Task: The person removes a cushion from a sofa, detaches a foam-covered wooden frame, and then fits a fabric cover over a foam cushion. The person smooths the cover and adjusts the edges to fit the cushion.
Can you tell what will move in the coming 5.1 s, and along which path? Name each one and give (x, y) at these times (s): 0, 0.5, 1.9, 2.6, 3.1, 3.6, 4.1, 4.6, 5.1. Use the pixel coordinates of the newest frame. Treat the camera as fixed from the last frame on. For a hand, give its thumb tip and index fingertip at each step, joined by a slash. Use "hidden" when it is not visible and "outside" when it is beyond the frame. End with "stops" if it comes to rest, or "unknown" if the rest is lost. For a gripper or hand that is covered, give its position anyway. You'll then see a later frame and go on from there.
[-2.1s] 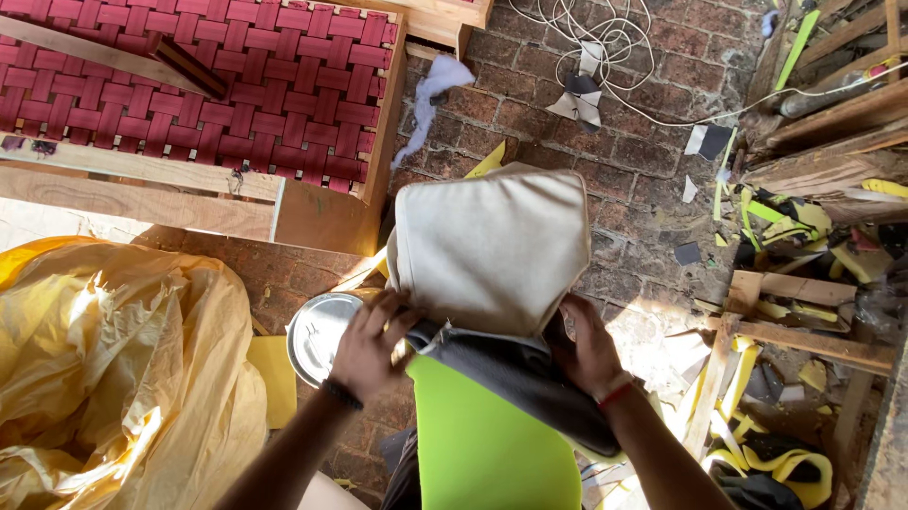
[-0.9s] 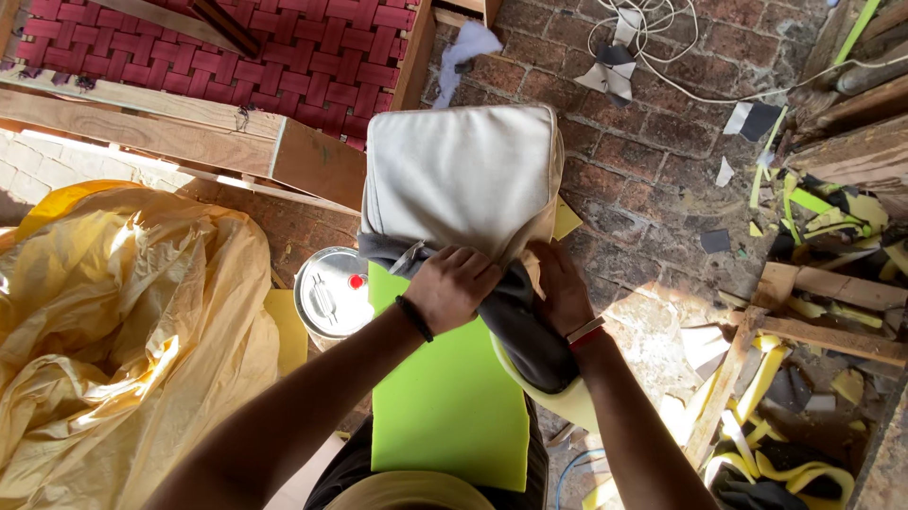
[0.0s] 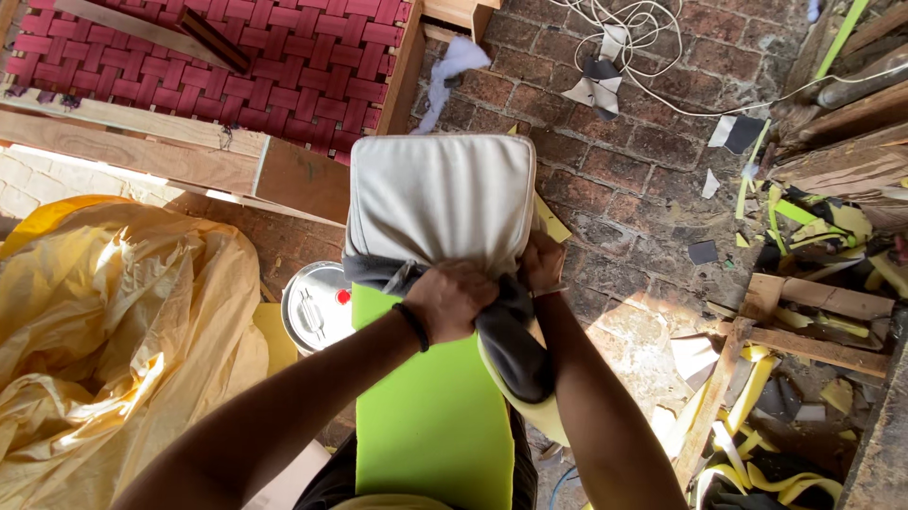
light grey upholstery cover: (451, 241) (453, 247) (463, 248) (471, 240) (465, 237) (470, 232) (421, 227) (433, 218) (447, 243)
left hand: (483, 302)/(494, 292) (471, 336)/(489, 309) (375, 151)/(379, 161) (380, 177)/(384, 190) (385, 182)/(390, 198) (399, 187)/(405, 195) (370, 309)/(360, 267) (385, 271)/(384, 259) (375, 315)/(384, 293)
right hand: (531, 233)/(520, 238) (526, 225)/(526, 227) (476, 149)/(479, 154) (383, 163)/(395, 175) (373, 134)/(382, 129) (357, 251)/(370, 199) (439, 336)/(461, 285) (456, 314)/(467, 305) (436, 380)/(441, 362)

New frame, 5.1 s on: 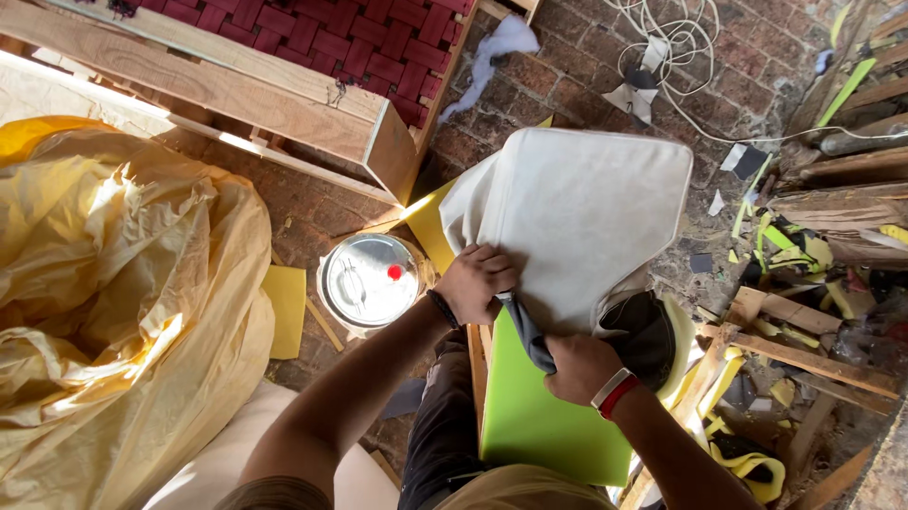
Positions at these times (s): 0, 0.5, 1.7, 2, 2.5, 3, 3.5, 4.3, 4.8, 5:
light grey upholstery cover: (579, 241) (569, 272) (576, 285) (572, 300) (555, 289) (557, 290) (564, 279) (559, 261) (537, 272) (552, 259)
left hand: (494, 302)/(508, 281) (472, 312)/(474, 308) (598, 244)/(608, 192) (600, 282)/(618, 242) (586, 281)/(605, 241) (589, 305)/(605, 251) (636, 164)/(608, 143) (614, 169)/(599, 149) (632, 168)/(615, 143) (635, 165)/(619, 139)
right hand: (550, 369)/(553, 352) (532, 431)/(533, 394) (590, 339)/(577, 327) (610, 306)/(612, 285) (582, 279)/(574, 279) (584, 270)/(577, 268) (609, 222)/(600, 216) (571, 172)/(563, 178) (554, 180)/(556, 188) (565, 160)/(565, 161)

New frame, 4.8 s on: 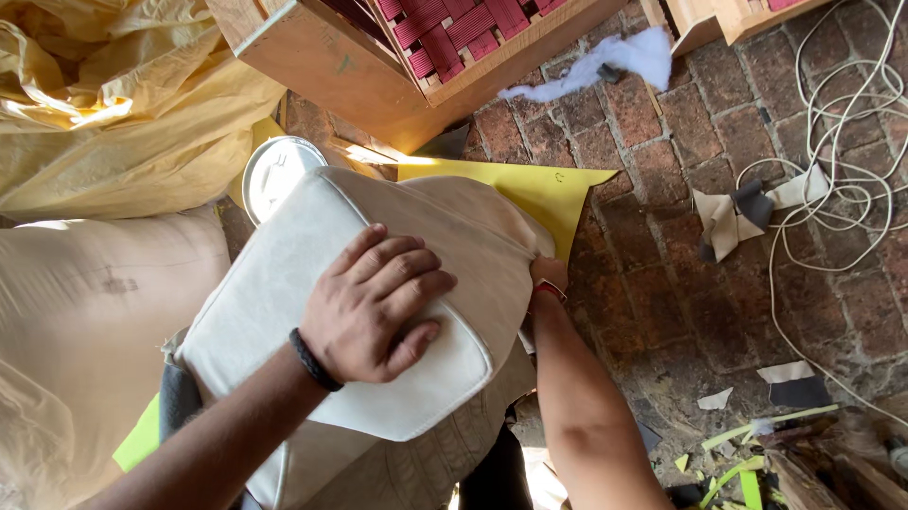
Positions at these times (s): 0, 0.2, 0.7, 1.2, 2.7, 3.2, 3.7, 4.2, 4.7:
light grey upholstery cover: (366, 333) (376, 334) (302, 323) (351, 320) (316, 313) (307, 334) (336, 349) (342, 389) (344, 393)
left hand: (433, 325)/(445, 278) (443, 325)/(454, 277) (464, 333)/(466, 277) (416, 272)/(412, 225) (416, 225)/(413, 185) (229, 262)/(238, 258) (224, 277)/(232, 272) (264, 373)/(251, 287) outside/(266, 498)
right hand: (540, 256)/(540, 266) (550, 246)/(557, 247) (357, 147)/(326, 185) (496, 194)/(506, 193) (487, 226)/(474, 217) (365, 265)/(394, 179) (286, 399)/(293, 330) (311, 399)/(342, 344) outside

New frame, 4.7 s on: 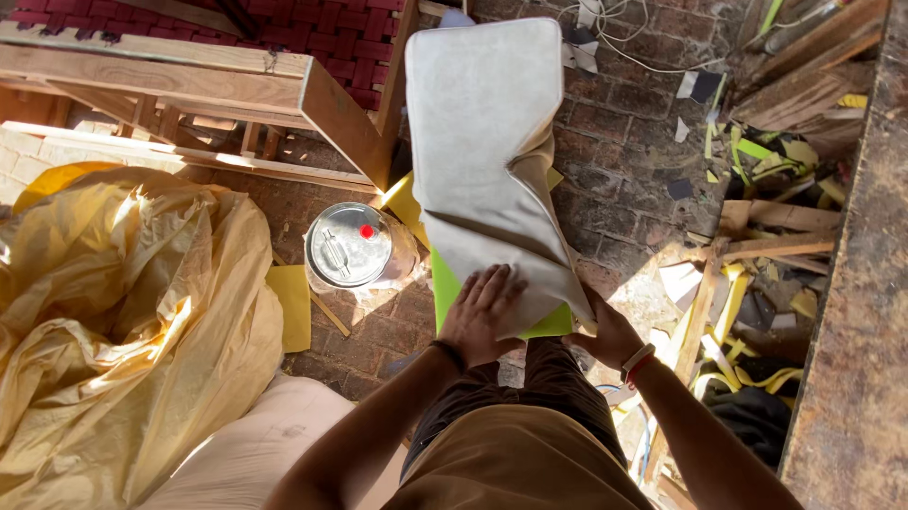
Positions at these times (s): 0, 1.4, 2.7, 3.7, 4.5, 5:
light grey upholstery cover: (490, 184) (508, 111) (469, 100) (477, 127) (499, 157) (484, 172)
left hand: (517, 337)/(514, 274) (514, 109)/(494, 129) (446, 87)/(433, 115) (517, 157)/(494, 173) (508, 278)/(518, 263) (436, 263)/(447, 245)
right hand: (563, 333)/(578, 282) (517, 174)/(514, 177) (493, 203)/(475, 177) (540, 221)/(530, 220) (503, 181)/(494, 166) (501, 206)/(506, 170)

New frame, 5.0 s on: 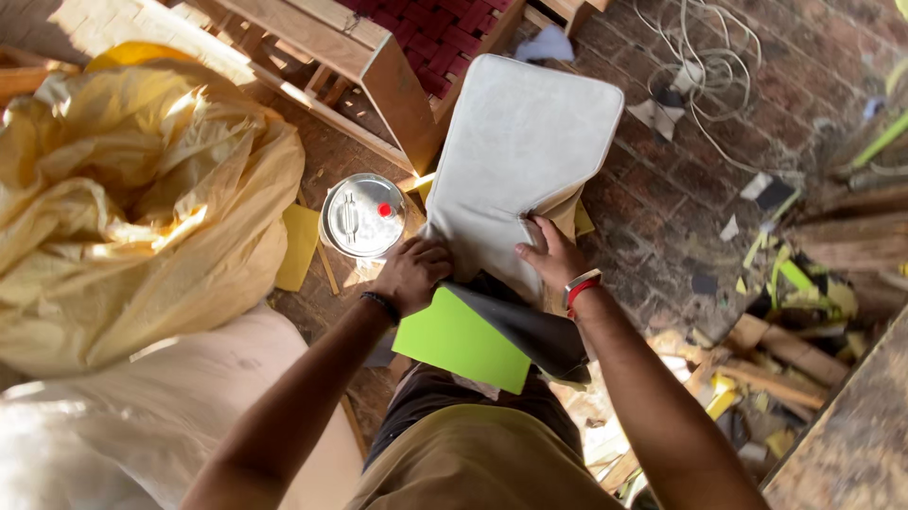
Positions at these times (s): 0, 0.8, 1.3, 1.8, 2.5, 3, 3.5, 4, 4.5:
light grey upholstery cover: (511, 213) (515, 237) (542, 212) (550, 182) (540, 194) (518, 224) (512, 224) (504, 237) (510, 237)
left hand: (432, 281)/(448, 268) (457, 351)/(464, 351) (540, 226)/(532, 221) (546, 214)/(541, 200) (534, 253)/(544, 248) (485, 325)/(507, 318) (482, 357)/(498, 359) (422, 369)/(422, 366) (421, 339)/(427, 346)
right hand: (514, 252)/(535, 217) (547, 419)/(558, 392) (649, 306)/(651, 297) (646, 225)/(668, 214) (630, 270)/(642, 267) (518, 369)/(549, 335) (519, 392)/(530, 386) (518, 407)/(533, 404) (567, 421)/(557, 404)

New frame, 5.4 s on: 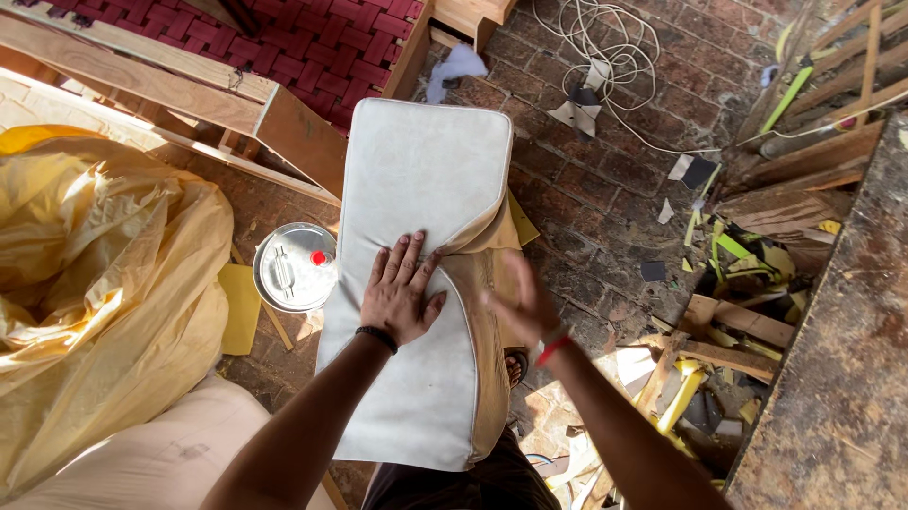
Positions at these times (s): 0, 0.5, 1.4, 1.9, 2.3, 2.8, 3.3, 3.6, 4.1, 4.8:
light grey upholstery cover: (426, 276) (414, 297) (329, 395) (359, 408) (363, 420) (418, 419) (419, 429) (490, 340) (550, 278) (504, 195)
wooden frame padded with green foam: hidden hidden (290, 440) (320, 419) (294, 428) (321, 371) (358, 347) (483, 359) (541, 304) (503, 330)
left hand: (440, 293)/(434, 246) (426, 356)/(417, 303) (291, 485)/(255, 466) (235, 500)/(188, 482) (268, 502)/(229, 482) outside (293, 426)/(275, 401) (409, 283)/(411, 257) (496, 378)/(462, 329) (471, 297)/(438, 269)
right hand: (482, 292)/(505, 249) (440, 155)/(462, 118) (388, 460)/(363, 413) (406, 351)/(394, 309) (342, 347)/(363, 342) (418, 319)/(430, 323) (534, 364)/(524, 369) (609, 382)/(597, 374) (636, 316)/(620, 302) (535, 184)/(560, 175)

